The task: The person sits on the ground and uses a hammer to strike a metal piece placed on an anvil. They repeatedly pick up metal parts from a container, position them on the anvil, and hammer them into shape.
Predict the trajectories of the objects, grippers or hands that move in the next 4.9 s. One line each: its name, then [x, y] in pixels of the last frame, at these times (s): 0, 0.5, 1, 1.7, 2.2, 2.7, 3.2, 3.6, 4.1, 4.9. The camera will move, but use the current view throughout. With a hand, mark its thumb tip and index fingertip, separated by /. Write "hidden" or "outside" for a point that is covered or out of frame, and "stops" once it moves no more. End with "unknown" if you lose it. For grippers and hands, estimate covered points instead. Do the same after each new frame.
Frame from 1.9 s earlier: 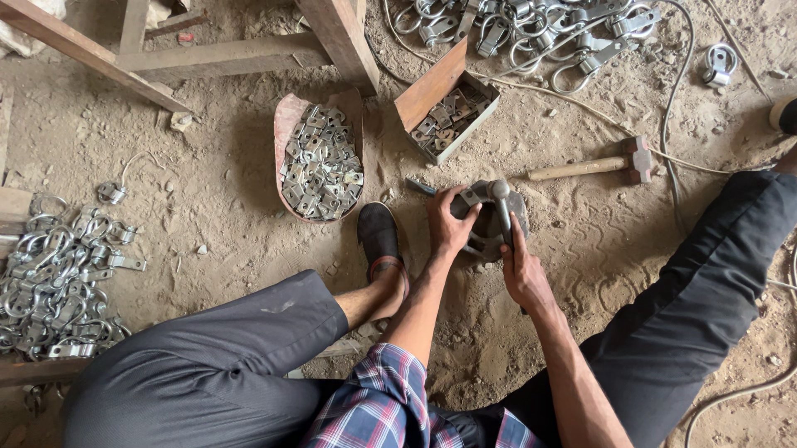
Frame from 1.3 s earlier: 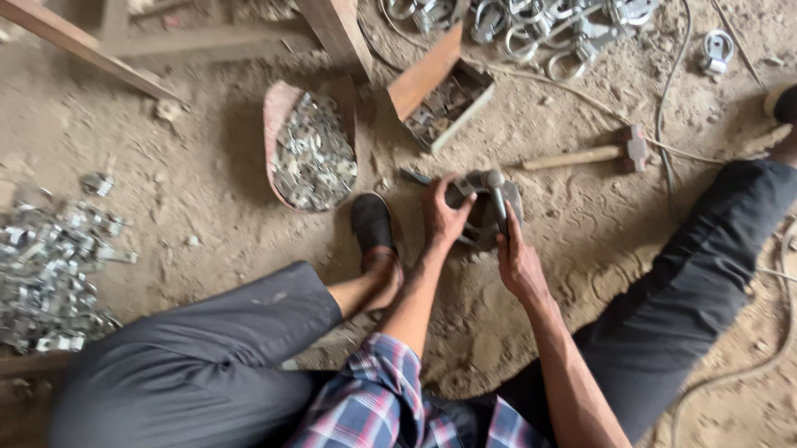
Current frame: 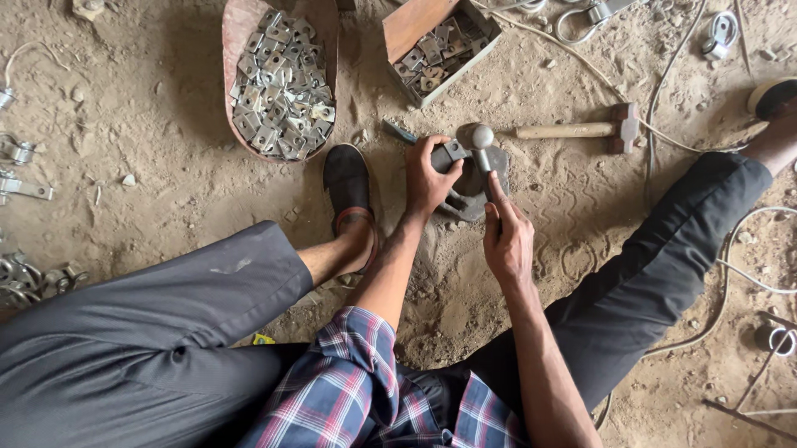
ball-peen hammer with metal handle: [486, 167] [478, 176] [498, 181] [495, 177] [498, 178] [501, 178] [502, 178] [506, 182] [514, 175] [533, 214]
right hand: [489, 204]/[495, 173] [484, 211]/[486, 176] [498, 218]/[508, 187] [498, 213]/[507, 183] [500, 214]/[510, 182] [501, 213]/[512, 182] [500, 213]/[512, 181] [507, 217]/[517, 178] [505, 213]/[521, 178] [531, 250]/[536, 247]

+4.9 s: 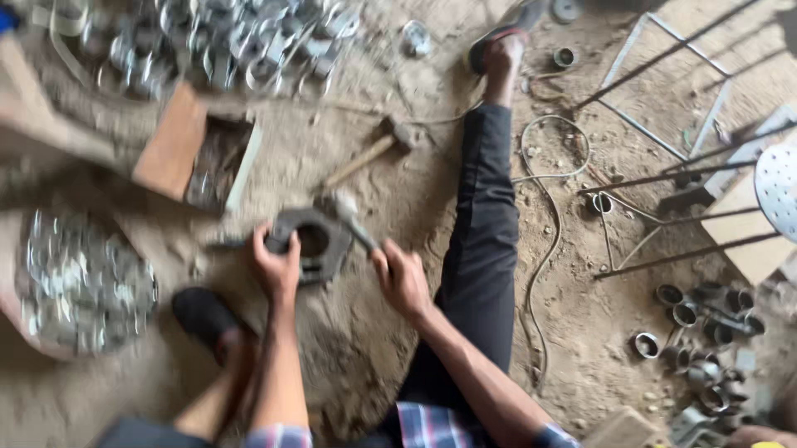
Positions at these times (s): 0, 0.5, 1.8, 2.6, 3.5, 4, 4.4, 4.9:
ball-peen hammer with metal handle: [360, 231] [336, 237] [337, 231] [327, 228] [309, 250] [308, 254] [305, 249] [311, 240]
small metal bracket with hole: [279, 239] [271, 244] [281, 235] [273, 242] [276, 252] [265, 260] [269, 254] [275, 244]
left hand: [300, 233]/[278, 224] [285, 241]/[264, 234] [287, 239]/[269, 231] [285, 241]/[261, 235] [296, 249]/[267, 238] [287, 251]/[254, 245] [290, 251]/[262, 241] [288, 242]/[261, 234]
right hand: [379, 257]/[382, 252] [356, 252]/[356, 261] [353, 244]/[361, 260] [346, 240]/[358, 253] [330, 262]/[347, 268] [324, 268]/[345, 271] [338, 258]/[326, 261] [324, 253]/[337, 257]

